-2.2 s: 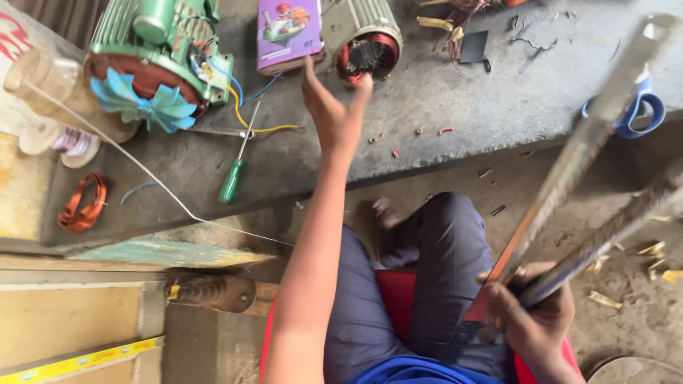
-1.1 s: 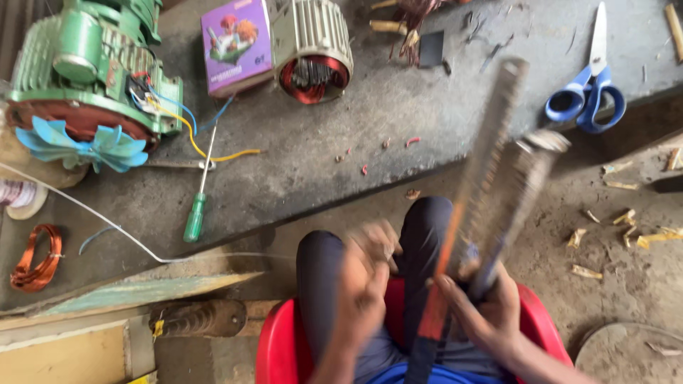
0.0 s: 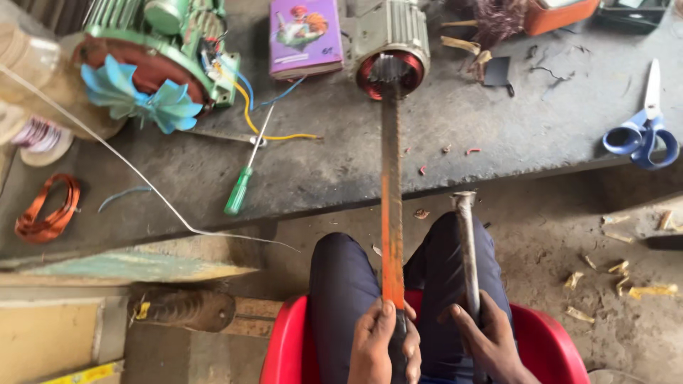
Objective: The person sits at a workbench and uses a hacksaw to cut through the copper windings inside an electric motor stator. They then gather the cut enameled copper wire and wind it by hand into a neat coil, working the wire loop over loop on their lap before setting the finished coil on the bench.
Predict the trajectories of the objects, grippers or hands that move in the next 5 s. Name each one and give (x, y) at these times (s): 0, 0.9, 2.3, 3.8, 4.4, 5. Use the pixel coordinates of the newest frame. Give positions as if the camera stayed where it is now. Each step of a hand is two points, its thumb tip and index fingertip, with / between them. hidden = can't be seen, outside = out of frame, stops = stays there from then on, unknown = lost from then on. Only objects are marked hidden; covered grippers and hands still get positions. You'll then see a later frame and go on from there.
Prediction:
orange hacksaw blade with taped handle: (393, 229) (385, 227) (384, 203) (381, 203) (383, 201) (388, 206)
steel rod with flared end: (471, 277) (477, 238) (441, 223) (452, 224) (470, 211) (466, 229)
left hand: (384, 305)/(408, 319) (369, 284)/(395, 295) (371, 242)/(392, 252) (369, 236)/(388, 242) (371, 236)/(394, 244) (377, 255)/(401, 272)
right hand: (456, 309)/(456, 307) (491, 264)/(464, 274) (448, 224)/(452, 257) (464, 231)/(461, 266) (483, 219)/(470, 257) (480, 240)/(468, 270)

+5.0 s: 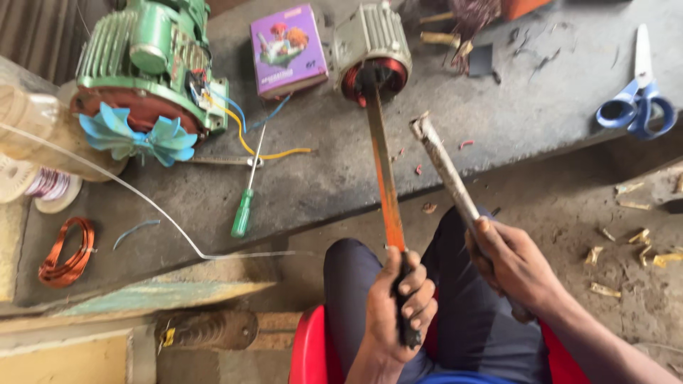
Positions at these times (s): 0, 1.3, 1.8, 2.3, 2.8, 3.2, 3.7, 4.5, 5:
grey motor stator with copper windings: (371, 53) (371, 53) (371, 53) (361, 60) (358, 62) (359, 62) (363, 59) (356, 74) (363, 76)
orange hacksaw blade with taped handle: (388, 203) (419, 239) (453, 307) (406, 313) (417, 304) (415, 300) (417, 297) (408, 299) (422, 296)
steel rod with flared end: (470, 215) (461, 223) (459, 250) (425, 278) (435, 268) (433, 266) (437, 263) (435, 274) (460, 267)
left hand: (385, 253)/(411, 267) (429, 310)/(459, 340) (396, 211)/(409, 187) (349, 104)/(352, 40) (351, 103)/(342, 43) (353, 102)/(343, 41) (343, 93)/(344, 39) (313, 41)/(305, 4) (351, 29)/(338, 36)
right hand: (485, 224)/(477, 255) (465, 257)/(461, 266) (462, 322)/(464, 301) (446, 354)/(456, 331) (455, 343)/(460, 325) (449, 340)/(460, 319) (450, 338)/(460, 318) (454, 347)/(464, 327) (474, 348)/(477, 322)

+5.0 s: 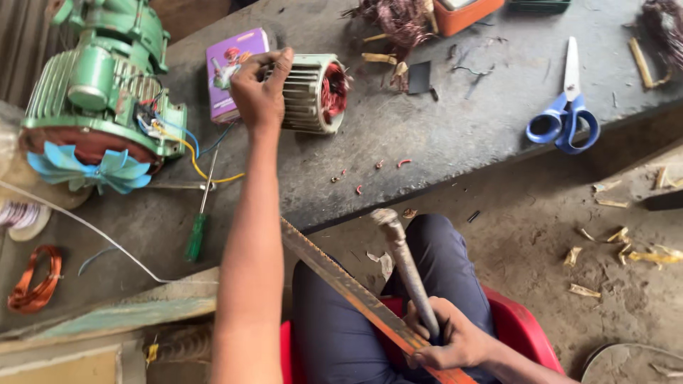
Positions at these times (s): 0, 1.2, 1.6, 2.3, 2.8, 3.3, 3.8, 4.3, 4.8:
grey motor stator with copper windings: (309, 94) (292, 109) (310, 91) (298, 105) stops
orange hacksaw blade with taped handle: (374, 309) (445, 228) (423, 230) (379, 241) (384, 239) (382, 247) (367, 254) (346, 254) (332, 249)
steel rod with flared end: (411, 279) (463, 190) (418, 181) (423, 155) (444, 175) (480, 254) (427, 278) (422, 276) (418, 268)
left hand: (290, 51)/(282, 57) (327, 152)/(259, 137) (306, 111)/(257, 78) (386, 268)/(409, 308) (392, 274)/(414, 308) (390, 289)/(413, 327) (381, 339)/(418, 353) (359, 325)/(397, 333) (335, 276)/(359, 289)
right hand: (420, 360)/(427, 333) (464, 256)/(466, 246) (426, 244)/(425, 228) (421, 193)/(432, 199) (452, 192)/(476, 194) (481, 283)/(470, 289) (429, 319)/(431, 317) (429, 335)/(432, 321) (434, 270)/(420, 300)

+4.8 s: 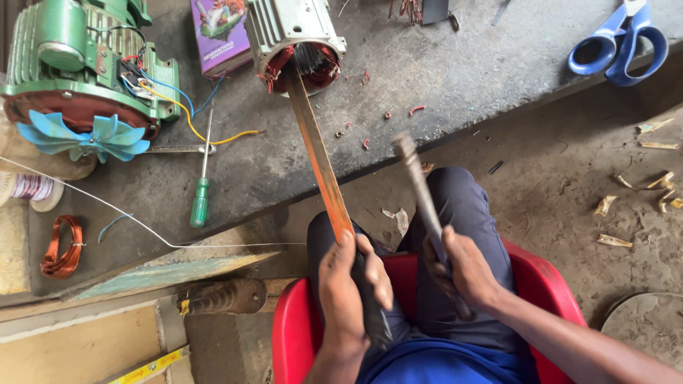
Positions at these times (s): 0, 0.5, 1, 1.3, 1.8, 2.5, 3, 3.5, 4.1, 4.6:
orange hacksaw blade with taped handle: (336, 208) (332, 202) (330, 201) (340, 195) (346, 205) (437, 197) (523, 206) (599, 25) outside outside
steel rod with flared end: (432, 224) (386, 194) (382, 188) (379, 183) (404, 189) (468, 206) (551, 193) outside outside outside
left hand: (341, 237)/(367, 249) (327, 232)/(354, 245) (320, 231)/(347, 245) (333, 231)/(357, 242) (335, 233)/(364, 245) (511, 383)/(525, 379) (526, 307)/(529, 322) (429, 248)/(437, 259) (389, 222)/(392, 235) (397, 220)/(403, 228)
right hand: (450, 226)/(435, 257) (389, 194)/(391, 226) (381, 198)/(386, 221) (376, 188)/(384, 212) (403, 198)/(405, 229) (518, 287)/(438, 242) (505, 222)/(516, 189) outside outside outside

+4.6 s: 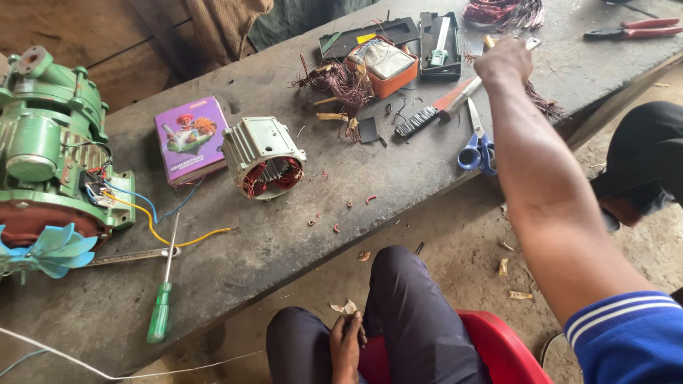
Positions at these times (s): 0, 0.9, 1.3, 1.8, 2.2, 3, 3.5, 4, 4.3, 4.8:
grey motor stator with copper windings: (264, 158) (261, 160) (250, 148) (258, 138) (238, 174) (238, 199) stops
orange hacksaw blade with taped handle: (461, 93) (379, 148) stops
steel rod with flared end: (491, 66) (457, 92) (457, 92) hidden hidden hidden hidden hidden hidden hidden
coil of copper wire: outside outside outside outside outside outside outside outside (350, 366) (352, 373)
left hand: (359, 308)/(365, 316) (366, 304)/(365, 313) (363, 300)/(363, 311) (359, 299)/(356, 303) (361, 300)/(357, 305) outside outside outside (315, 367)/outside (318, 367)/outside
right hand: (489, 62)/(497, 63) (229, 167)/(257, 130) (247, 172)/(208, 134) (271, 141)/(238, 99) (279, 169)/(216, 157) (359, 300)/(339, 281) (388, 334)/(367, 321) outside/(327, 356) (370, 357)/(354, 338) (371, 346)/(360, 354)

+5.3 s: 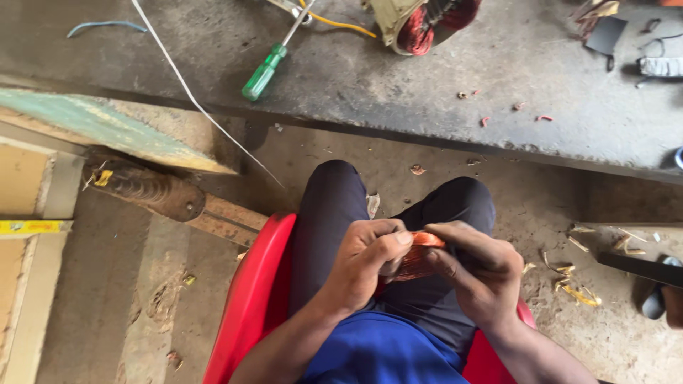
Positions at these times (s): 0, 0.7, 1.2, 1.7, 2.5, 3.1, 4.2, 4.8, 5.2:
coil of copper wire: (416, 256) (417, 264) (424, 271) (423, 270) (413, 254) (434, 288) (414, 263) (423, 281) (415, 254)
left hand: (400, 236)/(392, 262) (386, 222)/(367, 248) (390, 221)/(369, 246) (395, 223)/(369, 249) (398, 219)/(380, 246) (407, 234)/(380, 256) (396, 230)/(375, 256) (396, 242)/(367, 264) (400, 223)/(384, 252)
right hand: (431, 255)/(433, 233) (439, 247)/(445, 226) (452, 227)/(446, 222) (450, 238)/(450, 218) (431, 270)/(431, 253) (435, 249)/(431, 250) (479, 299)/(479, 272) (455, 259)/(456, 243) (430, 289)/(423, 274)

